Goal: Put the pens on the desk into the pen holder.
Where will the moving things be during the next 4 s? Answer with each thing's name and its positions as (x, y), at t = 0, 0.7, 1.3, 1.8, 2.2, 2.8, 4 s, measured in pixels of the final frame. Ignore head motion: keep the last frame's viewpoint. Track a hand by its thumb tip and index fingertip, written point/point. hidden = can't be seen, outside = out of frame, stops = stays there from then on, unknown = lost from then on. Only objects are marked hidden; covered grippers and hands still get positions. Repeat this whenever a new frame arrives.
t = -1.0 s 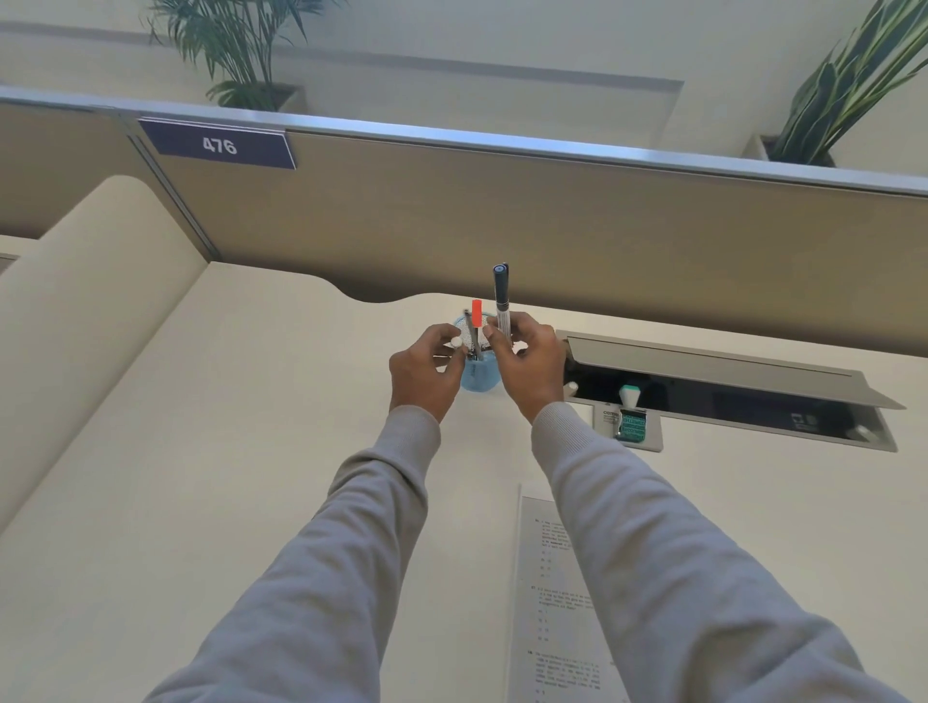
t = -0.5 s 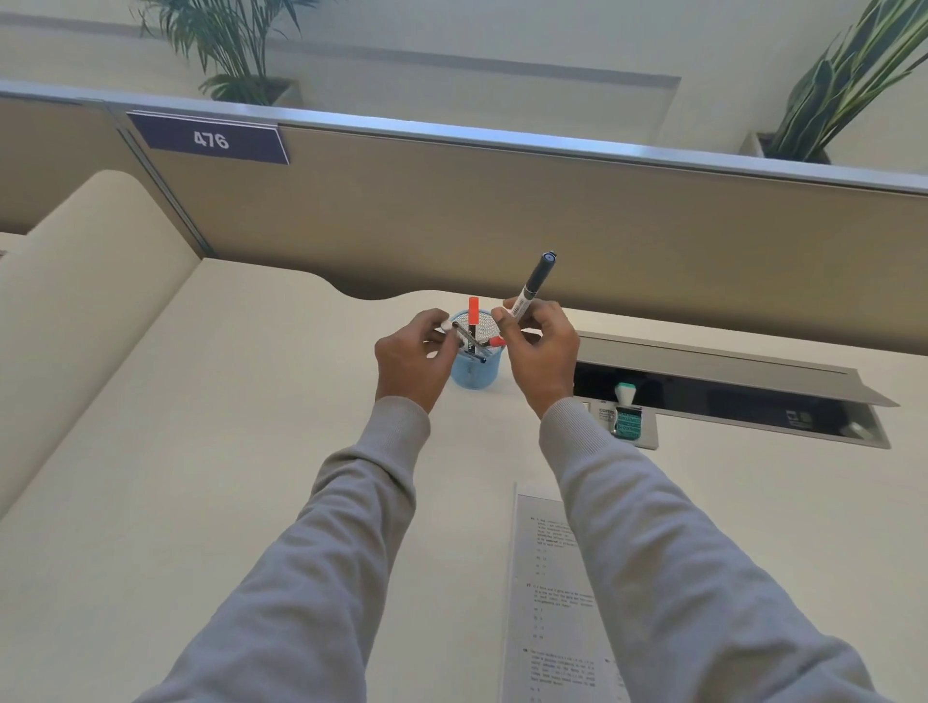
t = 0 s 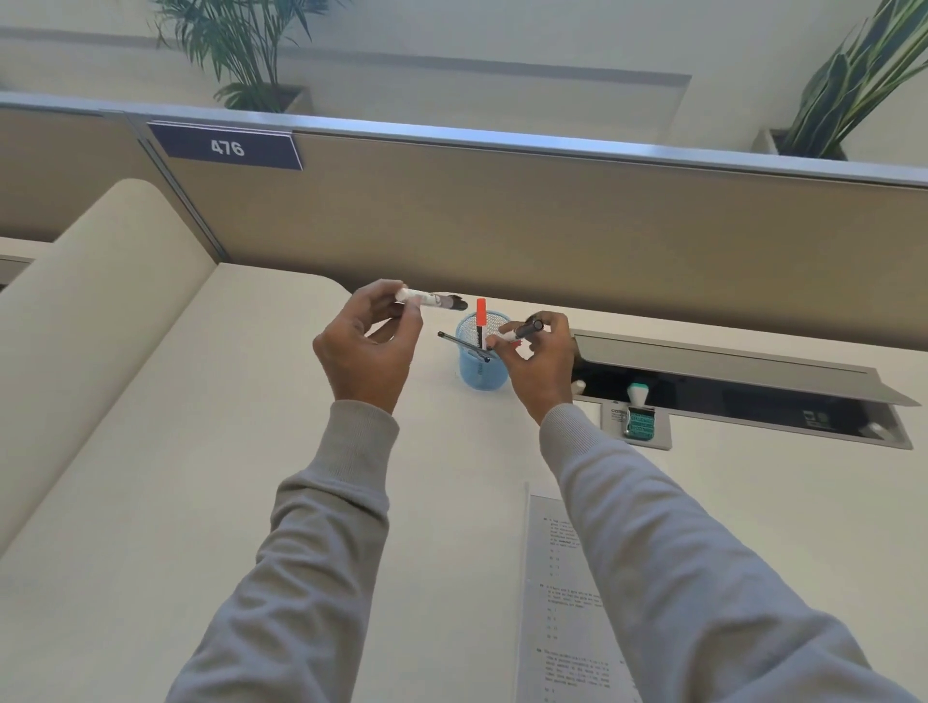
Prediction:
white marker with dark cap: (518, 332) (495, 353) (495, 353) hidden hidden hidden hidden
white marker with black cap: (431, 300) (446, 320) (517, 328) (499, 349) stops
white marker with black cap: hidden hidden (318, 514) (318, 514) (355, 501) (474, 439) (505, 336)
left hand: (410, 299)/(400, 290) (395, 328)/(392, 330) (413, 399)/(412, 411) (376, 502)/(351, 470) (371, 497)/(370, 485) (471, 413)/(445, 399) (470, 451)/(451, 419)
right hand: (490, 335)/(501, 314) (488, 323)/(491, 302) (534, 317)/(537, 300) (528, 352)/(530, 328) (513, 428)/(509, 413) (484, 452)/(483, 430) (538, 336)/(529, 326)

